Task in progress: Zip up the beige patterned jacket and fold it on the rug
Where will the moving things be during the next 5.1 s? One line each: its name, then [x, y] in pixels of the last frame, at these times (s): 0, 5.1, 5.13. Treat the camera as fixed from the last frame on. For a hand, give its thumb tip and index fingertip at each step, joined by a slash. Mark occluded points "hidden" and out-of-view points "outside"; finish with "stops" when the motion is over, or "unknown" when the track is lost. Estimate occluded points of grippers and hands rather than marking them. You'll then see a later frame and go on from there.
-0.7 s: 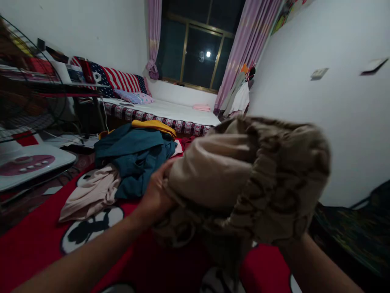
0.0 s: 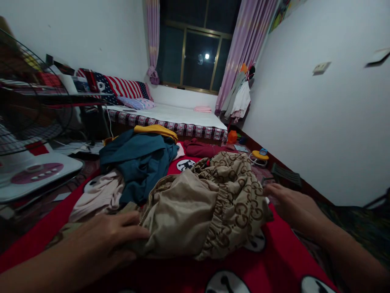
beige patterned jacket: [204, 208] [189, 206] [188, 205]
left hand: [127, 249]/[149, 243] [139, 161]/[142, 156] [147, 168]/[151, 159]
right hand: [277, 202]/[265, 197] [244, 193]/[244, 188] [242, 193]/[242, 189]

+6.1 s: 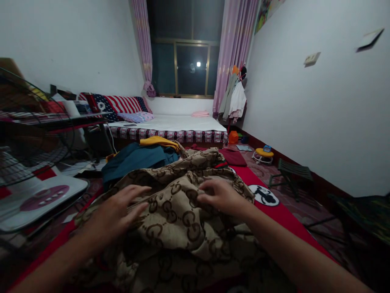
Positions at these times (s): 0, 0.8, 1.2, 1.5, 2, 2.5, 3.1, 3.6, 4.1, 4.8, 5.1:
beige patterned jacket: [180, 220] [193, 221] [199, 221] [194, 219] [186, 210] [169, 227] [165, 228] [169, 231] [188, 223] [189, 224] [183, 222]
left hand: [146, 204]/[152, 191] [193, 256]/[199, 248] [172, 190]/[185, 181] [175, 181]/[181, 181] [141, 137]/[143, 137] [62, 170]/[64, 165] [119, 194]/[130, 179] unknown
right hand: [199, 200]/[200, 195] [280, 216]/[287, 232] [261, 208]/[259, 209] [234, 219]/[227, 203] [258, 168]/[252, 170] [197, 186]/[196, 186] [198, 240]/[201, 199] [225, 202]/[220, 202] [228, 204]/[221, 187] [220, 160]/[219, 162] [213, 175]/[211, 177]

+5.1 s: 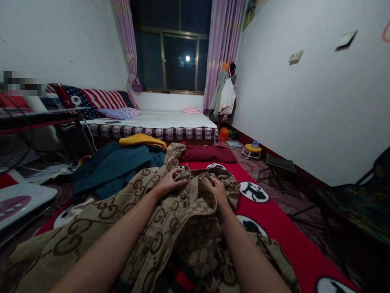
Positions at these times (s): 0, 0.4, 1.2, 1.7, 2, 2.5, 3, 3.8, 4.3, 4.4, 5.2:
beige patterned jacket: [171, 230] [167, 231] [165, 238] [168, 240] [172, 238] [172, 235] [172, 236] [172, 239] stops
left hand: [188, 183]/[185, 172] [178, 189]/[177, 185] [177, 180]/[178, 183] [190, 187]/[185, 180] [189, 186]/[184, 181] [184, 183]/[188, 174] [188, 188]/[183, 182] [185, 186]/[185, 183] stops
right hand: [203, 176]/[201, 177] [195, 185]/[197, 194] [181, 198]/[189, 195] [187, 195]/[186, 196] [193, 181]/[202, 177] [192, 187]/[196, 191] [189, 192]/[193, 197] [192, 199]/[191, 203] [188, 193]/[185, 192] [188, 192]/[188, 194] [190, 185]/[192, 189]

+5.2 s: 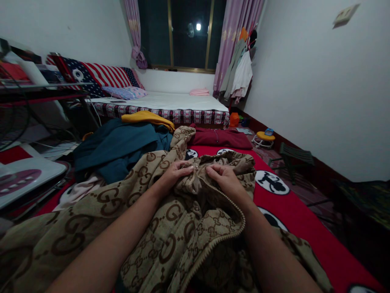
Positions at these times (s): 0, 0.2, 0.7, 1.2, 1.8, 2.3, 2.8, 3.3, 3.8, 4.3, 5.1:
left hand: [197, 169]/[196, 170] [195, 170]/[194, 170] [192, 168]/[193, 168] [195, 174]/[197, 171] [196, 181]/[199, 181] [200, 176]/[200, 180] [204, 171]/[208, 163] [210, 175]/[206, 176] [207, 181]/[204, 182] [207, 175]/[200, 186] [211, 162]/[209, 180]
right hand: [204, 170]/[204, 175] [200, 175]/[204, 182] [199, 173]/[198, 179] [201, 178]/[205, 185] [203, 174]/[204, 180] [204, 171]/[203, 175] [211, 169]/[211, 177] [214, 164]/[218, 173] [211, 169]/[213, 177] [209, 166]/[207, 172] [218, 158]/[214, 161]

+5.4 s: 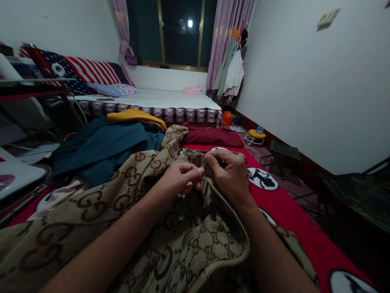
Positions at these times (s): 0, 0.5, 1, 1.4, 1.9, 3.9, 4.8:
beige patterned jacket: [177, 230] [177, 231] [181, 234] [190, 236] [202, 254] [194, 235] [202, 263]
left hand: [207, 169]/[201, 180] [206, 172]/[198, 187] [214, 148]/[207, 160] [222, 165]/[217, 175] [233, 183]/[227, 196] outside [185, 184]/[183, 186]
right hand: [209, 156]/[205, 159] [205, 159]/[208, 165] [209, 137]/[216, 139] [222, 147]/[227, 163] [235, 164]/[250, 178] unknown

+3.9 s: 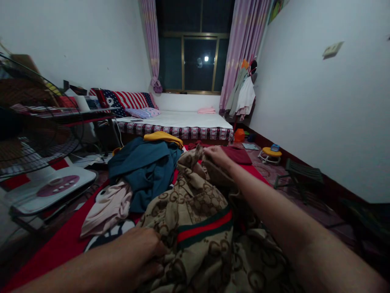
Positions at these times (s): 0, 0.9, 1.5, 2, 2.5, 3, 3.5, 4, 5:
beige patterned jacket: [201, 228] [205, 234] [199, 216] [197, 222] [189, 219] [195, 225] [192, 220] [198, 223] [187, 218]
left hand: [156, 266]/[160, 270] [197, 184]/[195, 187] [207, 96]/[201, 103] unknown

